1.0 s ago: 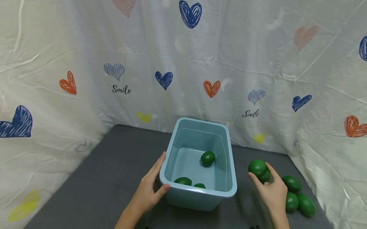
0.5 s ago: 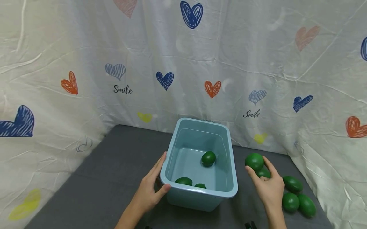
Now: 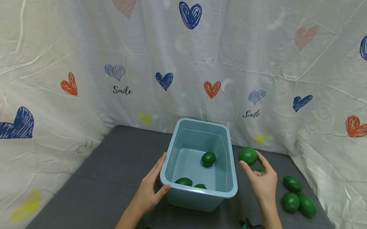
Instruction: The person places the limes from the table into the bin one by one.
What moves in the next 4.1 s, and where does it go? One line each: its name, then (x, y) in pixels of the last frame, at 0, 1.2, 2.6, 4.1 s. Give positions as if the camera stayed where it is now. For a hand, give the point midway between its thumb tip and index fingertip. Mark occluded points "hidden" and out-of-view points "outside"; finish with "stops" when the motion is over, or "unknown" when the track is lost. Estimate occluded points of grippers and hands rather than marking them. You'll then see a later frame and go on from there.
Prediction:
green lime: (248, 156) (229, 155) (211, 187) (211, 187)
right hand: (235, 154) (217, 153) (219, 155) (255, 180)

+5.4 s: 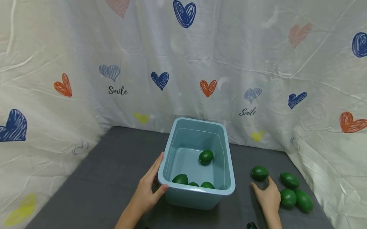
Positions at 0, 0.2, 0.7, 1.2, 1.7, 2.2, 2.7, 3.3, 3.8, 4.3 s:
green lime: (260, 173) (260, 173) (260, 173) (260, 173) (260, 173) (262, 167) (258, 159) (252, 152) (244, 151) (232, 152)
right hand: (248, 177) (248, 175) (248, 171) (248, 170) (248, 170) (250, 164) (245, 157) (240, 152) (231, 150) (221, 151)

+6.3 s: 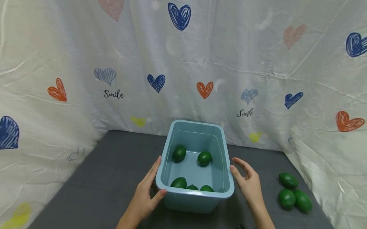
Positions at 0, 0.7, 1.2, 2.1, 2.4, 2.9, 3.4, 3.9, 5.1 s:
green lime: (287, 198) (287, 198) (287, 198) (287, 198) (287, 198) (285, 196) (285, 194) (285, 189) (255, 163)
right hand: (220, 160) (228, 174) (247, 182) (278, 203) (274, 201) (271, 194) (272, 192) (272, 185) (242, 161)

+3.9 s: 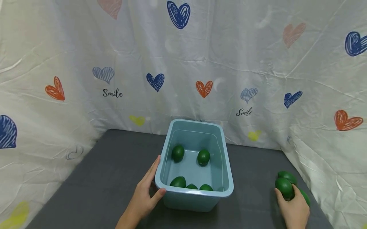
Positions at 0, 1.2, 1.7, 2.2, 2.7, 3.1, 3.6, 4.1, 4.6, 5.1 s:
green lime: (284, 188) (255, 162) (236, 159) (224, 160) (224, 159) (191, 153) stops
right hand: (271, 184) (242, 160) (223, 158) (211, 157) (211, 157) (212, 156) (219, 155) (229, 165) (243, 175) (254, 181)

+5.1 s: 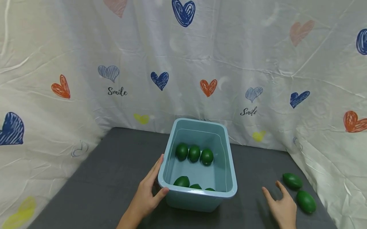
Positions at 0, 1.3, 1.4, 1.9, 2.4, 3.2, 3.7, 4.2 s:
green lime: (306, 202) (305, 198) (305, 198) (305, 197) (307, 193) (289, 175) (267, 173) (256, 166)
right hand: (257, 182) (293, 197) (292, 197) (294, 195) (295, 189) (276, 171) (254, 168) (243, 162)

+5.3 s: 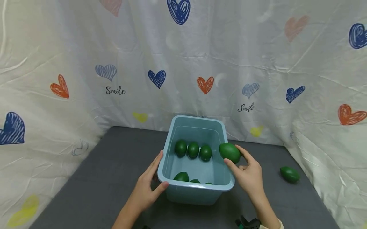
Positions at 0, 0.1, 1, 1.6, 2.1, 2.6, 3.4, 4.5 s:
green lime: (230, 153) (226, 152) (179, 158) stops
green lime: (290, 174) (290, 174) (290, 174) (290, 174) (286, 172) (287, 172) (278, 165) (236, 153)
right hand: (217, 151) (214, 150) (241, 157) (262, 165) (271, 167) (274, 171) (264, 162) (222, 149)

